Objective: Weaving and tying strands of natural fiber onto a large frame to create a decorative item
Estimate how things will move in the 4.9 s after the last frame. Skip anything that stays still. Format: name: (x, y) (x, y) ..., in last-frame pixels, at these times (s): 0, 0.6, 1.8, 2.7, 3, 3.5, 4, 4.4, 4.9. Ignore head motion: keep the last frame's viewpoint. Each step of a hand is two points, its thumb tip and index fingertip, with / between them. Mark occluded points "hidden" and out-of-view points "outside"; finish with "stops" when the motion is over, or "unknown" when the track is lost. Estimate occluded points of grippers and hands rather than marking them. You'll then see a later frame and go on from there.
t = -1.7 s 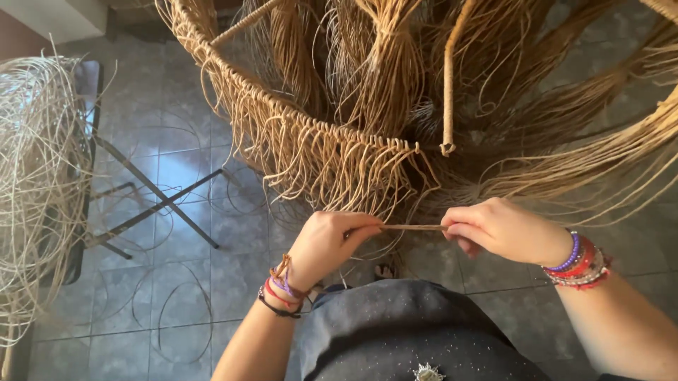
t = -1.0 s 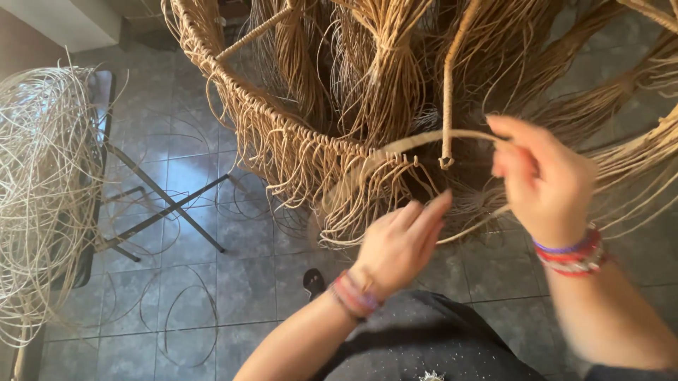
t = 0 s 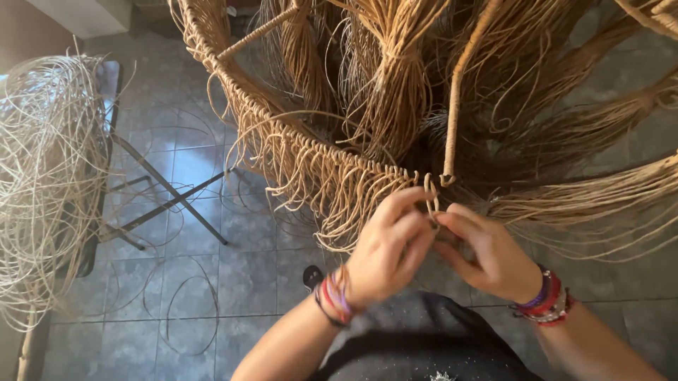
left hand: (435, 233)/(433, 236) (398, 194)/(409, 187) (340, 180)/(342, 170) (389, 195)/(407, 179) (397, 190)/(402, 176) (357, 205)/(368, 192) (412, 220)/(410, 192) (396, 148)/(422, 181) (367, 108)/(382, 149)
right hand: (436, 237)/(433, 226) (433, 214)/(431, 215) (422, 212)/(412, 209) (433, 220)/(423, 219) (432, 223)/(421, 218) (435, 221)/(422, 214) (435, 221)/(419, 217) (439, 217)/(440, 214) (442, 228)/(426, 228)

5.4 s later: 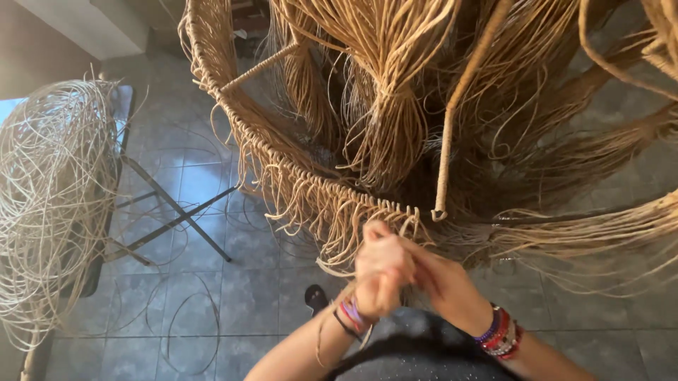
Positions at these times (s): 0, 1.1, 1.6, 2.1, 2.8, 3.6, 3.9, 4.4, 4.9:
tan fiber strand: (411, 224) (413, 209) hidden hidden hidden hidden hidden hidden hidden
tan fiber strand: hidden hidden hidden hidden hidden (27, 190) (59, 220) (79, 252) (117, 225)
left hand: (392, 258)/(405, 281) (373, 267)/(397, 265) (194, 274)/(213, 270) (17, 309)/(30, 302) (22, 225)/(22, 216) outside (49, 190)/(64, 199) outside/(9, 185) (78, 213)/(101, 199)
right hand: (416, 272)/(411, 267) (426, 217)/(433, 203) (245, 313)/(221, 287) (74, 323)/(54, 305) (109, 205)/(83, 197) (59, 190)/(59, 192) (14, 182)/(28, 177) (117, 198)/(122, 212) (143, 247)/(146, 270)

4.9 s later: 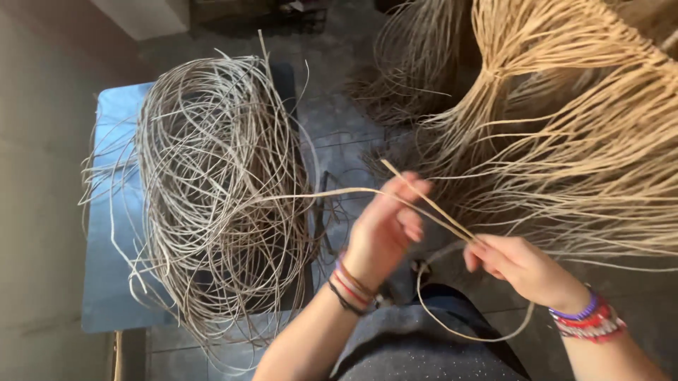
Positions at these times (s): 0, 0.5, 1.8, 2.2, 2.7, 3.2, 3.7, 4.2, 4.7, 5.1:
tan fiber strand: (440, 220) (467, 210) outside outside outside outside outside outside outside outside
left hand: (409, 210)/(420, 191) (518, 274)/(517, 257) outside outside outside outside outside outside outside outside
right hand: (476, 242)/(470, 268) (518, 239)/(490, 247) outside outside outside outside outside outside outside outside

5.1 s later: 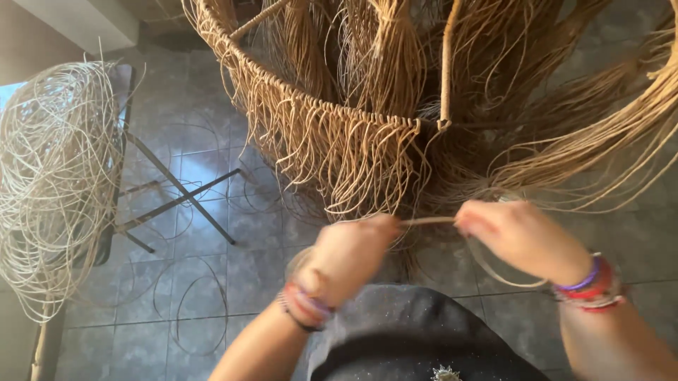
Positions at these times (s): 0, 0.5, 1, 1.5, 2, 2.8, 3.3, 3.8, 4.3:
tan fiber strand: (429, 220) (422, 223) (414, 225) (387, 205) (415, 203) (409, 100) (429, 144) (437, 146) (439, 142)
left hand: (372, 241)/(379, 239) (391, 239)/(388, 232) (409, 235)/(397, 229) (329, 177)/(352, 174) (367, 209)/(379, 182) (451, 175)/(431, 143) (447, 162)/(438, 155) (440, 185)/(429, 193) (430, 118)/(414, 99)
right hand: (462, 224)/(463, 233) (448, 222)/(448, 234) (423, 230)/(429, 242) (420, 222)/(428, 241) (452, 213)/(446, 202) (446, 97)/(448, 101) (435, 128)/(434, 120) (444, 182)/(428, 172) (453, 154)/(448, 146)

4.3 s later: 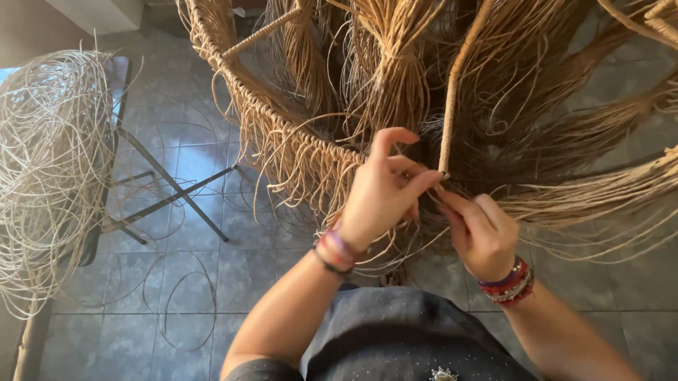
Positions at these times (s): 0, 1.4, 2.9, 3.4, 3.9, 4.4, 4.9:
left hand: (424, 169)/(409, 146) (331, 185)/(337, 168) (369, 200)/(373, 196) (414, 225)/(437, 205) (382, 116)/(388, 153) (380, 144)/(421, 157) (387, 208)/(407, 250)
right hand: (447, 204)/(441, 195) (431, 217)/(412, 226) (421, 226)/(406, 225) (425, 217)/(408, 218) (436, 221)/(437, 216) (429, 223)/(417, 229) (454, 202)/(449, 182)

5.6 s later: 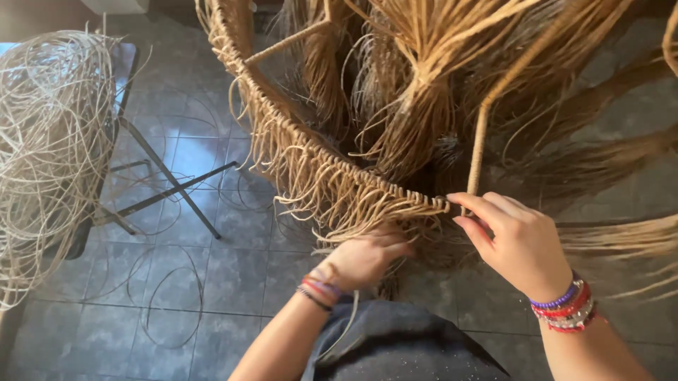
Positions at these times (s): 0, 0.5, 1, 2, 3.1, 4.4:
left hand: (391, 257)/(413, 253) (280, 242)/(295, 239) (69, 220)/(83, 216) (15, 145)/(11, 135) (44, 144)/(45, 135) (88, 114)/(94, 90)
right hand: (458, 220)/(452, 198) (331, 283)/(317, 269) (123, 241)/(98, 219) (101, 145)/(83, 133) (96, 114)/(86, 111) (44, 89)/(43, 101)

